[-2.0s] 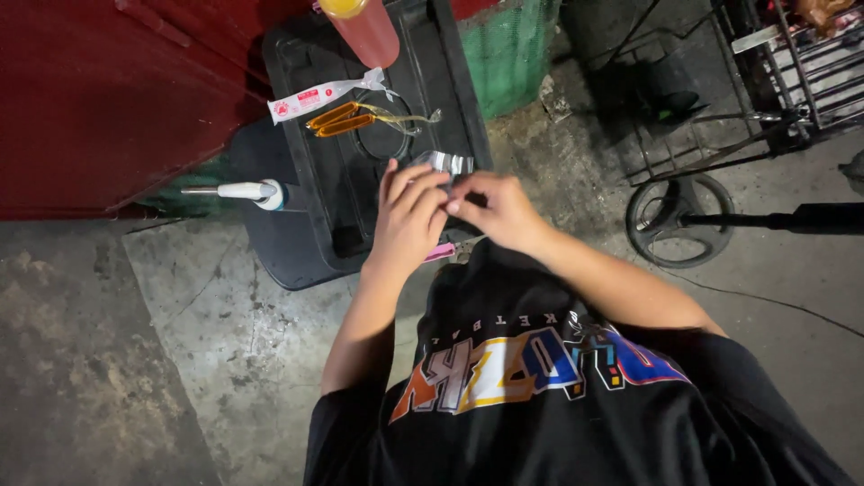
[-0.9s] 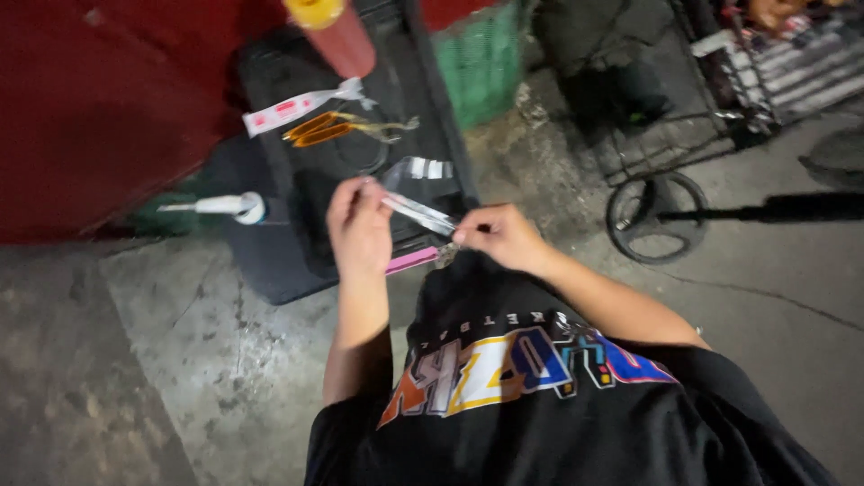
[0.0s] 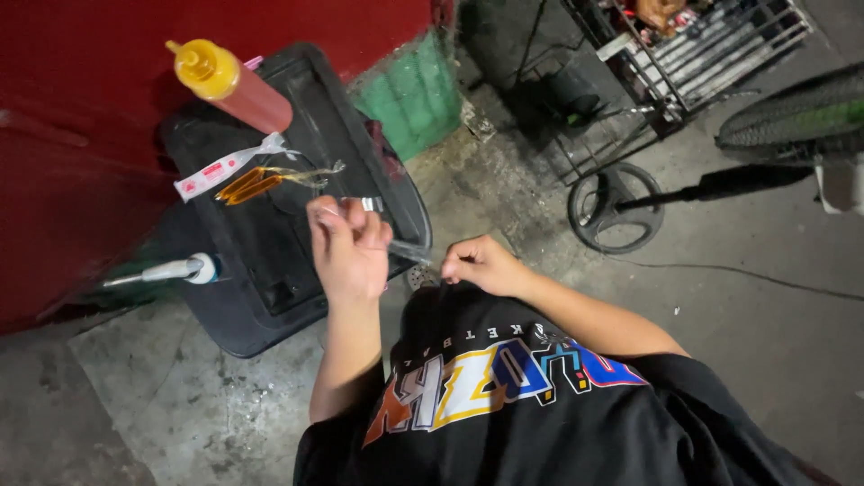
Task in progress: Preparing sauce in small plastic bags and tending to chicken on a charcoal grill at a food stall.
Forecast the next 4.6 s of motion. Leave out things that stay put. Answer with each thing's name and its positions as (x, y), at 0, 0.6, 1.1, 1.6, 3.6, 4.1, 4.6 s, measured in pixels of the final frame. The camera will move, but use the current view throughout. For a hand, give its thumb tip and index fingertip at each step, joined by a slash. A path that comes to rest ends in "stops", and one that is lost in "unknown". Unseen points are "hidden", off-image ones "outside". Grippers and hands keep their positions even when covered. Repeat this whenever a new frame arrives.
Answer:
sauce squeeze bottle with yellow cap: (236, 89) (236, 89) (271, 83) (452, 131) hidden hidden (273, 5)
narrow clear plastic sauce bag: (402, 251) (335, 368) (291, 346) (370, 204) (323, 235) (263, 219) (151, 237)
left hand: (322, 217)/(332, 212) outside/(440, 465) (353, 483)/(391, 465) (367, 214)/(358, 203) (269, 150)/(333, 128) (199, 102)/(262, 100) (17, 161)/(100, 137)
right hand: (441, 267)/(446, 279) (289, 131)/(292, 59) (275, 120)/(277, 60) (434, 157)/(463, 75) unknown

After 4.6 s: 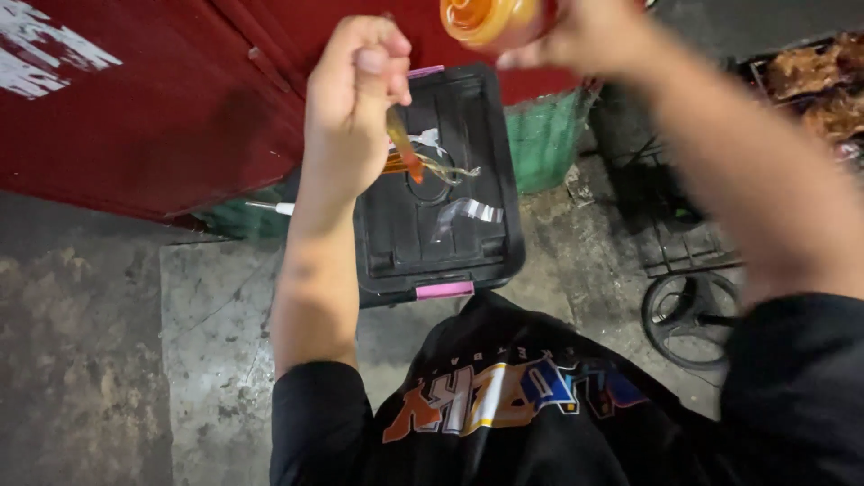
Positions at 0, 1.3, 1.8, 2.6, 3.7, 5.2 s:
sauce squeeze bottle with yellow cap: (502, 18) (422, 82) stops
narrow clear plastic sauce bag: (401, 138) (511, 155) (648, 214) (752, 248) (813, 298) (734, 303)
left hand: (376, 46)/(403, 55) (514, 102)/(534, 116) (674, 129)/(676, 137) outside/(840, 181) outside (665, 285)/(676, 307)
right hand: (504, 67)/outside (588, 89)/(558, 67) (643, 155)/(638, 191) (697, 262)/(668, 260) (774, 282)/(733, 303) (788, 313)/(727, 275)

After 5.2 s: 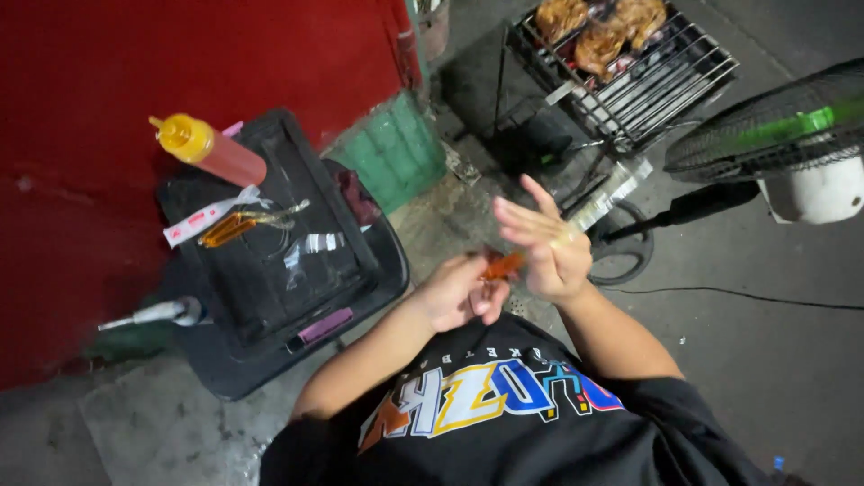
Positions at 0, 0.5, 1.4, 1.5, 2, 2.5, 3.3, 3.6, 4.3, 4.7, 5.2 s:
narrow clear plastic sauce bag: (529, 251) (613, 269) (679, 294) (672, 289) (623, 288) (540, 290) (537, 295) (547, 284) (533, 295) (506, 299) (534, 274)
left hand: (491, 253)/(507, 268) (563, 282)/(575, 274) (641, 307)/(636, 294) (633, 306)/(630, 304) (604, 328)/(598, 296) (528, 293)/(537, 279) (528, 284)/(526, 302) (541, 289)/(549, 285) (532, 307)/(528, 292) (508, 306)/(511, 292) (522, 284)/(530, 283)
right hand: (541, 250)/(498, 234) (637, 259)/(597, 249) (701, 286)/(661, 280) (692, 281)/(654, 276) (614, 293)/(589, 281) (540, 282)/(544, 277) (557, 297)/(553, 299) (573, 290)/(564, 287) (554, 302)/(550, 302) (516, 302)/(520, 313) (549, 260)/(544, 252)

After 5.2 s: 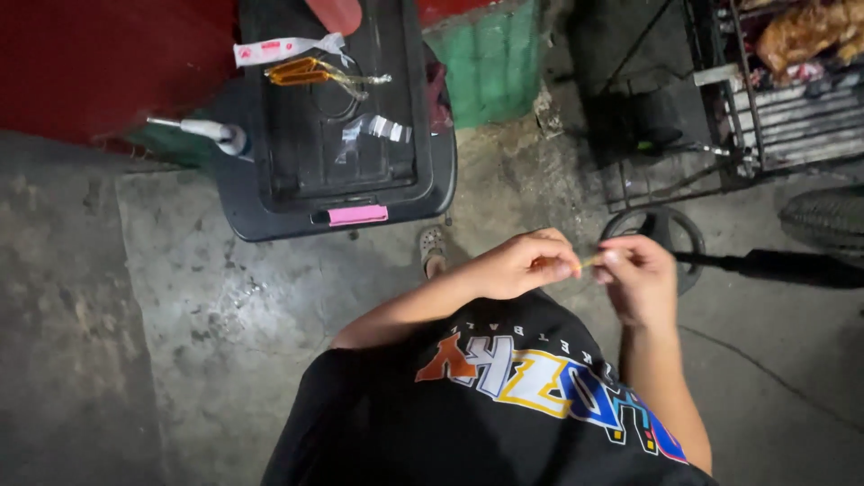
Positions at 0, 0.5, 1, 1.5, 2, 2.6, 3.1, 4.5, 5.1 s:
narrow clear plastic sauce bag: (583, 263) (569, 257) (567, 244) (564, 232) (507, 235) (502, 227) (494, 221) (285, 82) (285, 82)
narrow clear plastic sauce bag: hidden hidden hidden hidden hidden hidden hidden (360, 130) (330, 142)
left hand: (569, 270)/(577, 272) (565, 255)/(571, 267) (565, 260)/(565, 260) (548, 230)/(563, 222) (529, 214)/(531, 222) (513, 206)/(512, 209) (511, 209)/(516, 215) (341, 142)/(343, 133) (313, 136)/(305, 108)
right hand: (604, 254)/(603, 243) (562, 281)/(574, 247) (564, 275)/(561, 246) (564, 235)/(552, 214) (542, 215)/(542, 195) (552, 195)/(557, 212) (543, 174)/(547, 194) (451, 188)/(448, 198) (399, 175)/(395, 191)

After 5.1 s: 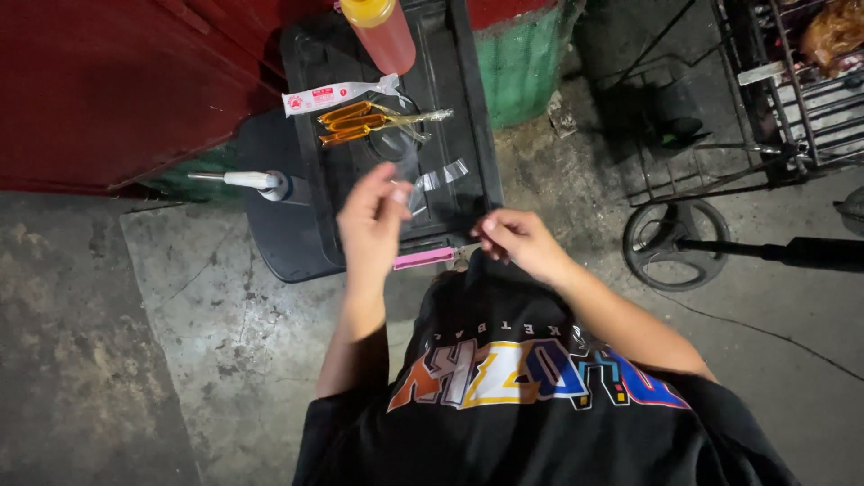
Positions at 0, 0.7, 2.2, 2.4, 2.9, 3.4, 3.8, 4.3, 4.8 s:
sauce squeeze bottle with yellow cap: (381, 30) (381, 30) (381, 30) (381, 30) (386, 20) (468, 30) (657, 173) outside outside
narrow clear plastic sauce bag: (416, 196) (491, 222) (435, 215) (454, 181) (409, 240) (446, 382) (542, 373) (719, 340) (850, 315)
left hand: (398, 191)/(390, 165) (472, 265)/(490, 225) (372, 184)/(378, 182) (402, 189)/(405, 191) (411, 210)/(414, 218) (452, 270)/(475, 270) outside (772, 352)/(776, 378) (844, 326)/(852, 310)
right hand: (484, 220)/(481, 236) (509, 178)/(508, 180) (491, 265)/(484, 256) (461, 127)/(463, 117) (369, 54)/outside (439, 66)/(480, 3) (607, 189)/(681, 140) (814, 309)/outside outside

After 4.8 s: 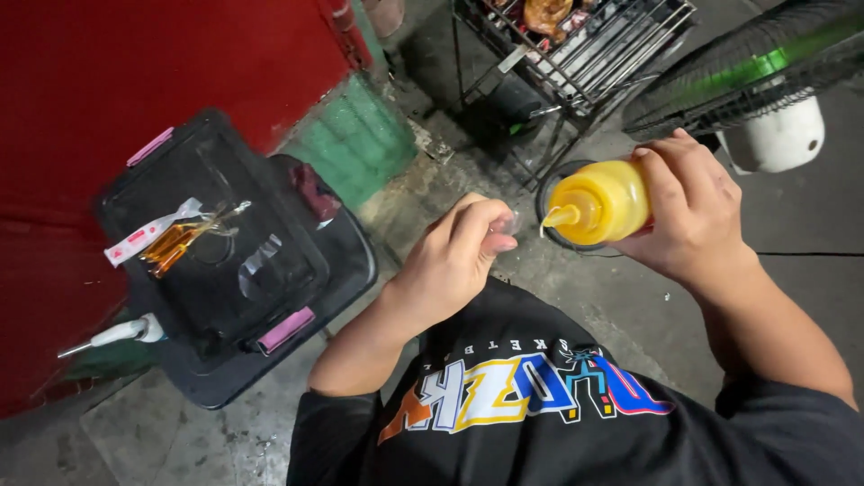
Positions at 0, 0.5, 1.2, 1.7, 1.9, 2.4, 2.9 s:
sauce squeeze bottle with yellow cap: (607, 201) (642, 200) (621, 199) (604, 209) (602, 216) (588, 224) (614, 217)
narrow clear plastic sauce bag: (506, 224) (543, 229) (499, 361) (384, 320) (378, 319) (500, 239) (538, 228)
left hand: (508, 234)/(505, 220) (538, 239)/(536, 227) (506, 350)/(519, 352) outside/(443, 471) (442, 436)/(470, 439) (505, 247)/(493, 230) (538, 230)/(523, 226)
right hand: (580, 217)/(639, 153) (624, 190)/(663, 152) (603, 238)/(651, 157) (584, 243)/(650, 169) (586, 253)/(646, 179) (570, 247)/(622, 182) (585, 239)/(638, 174)

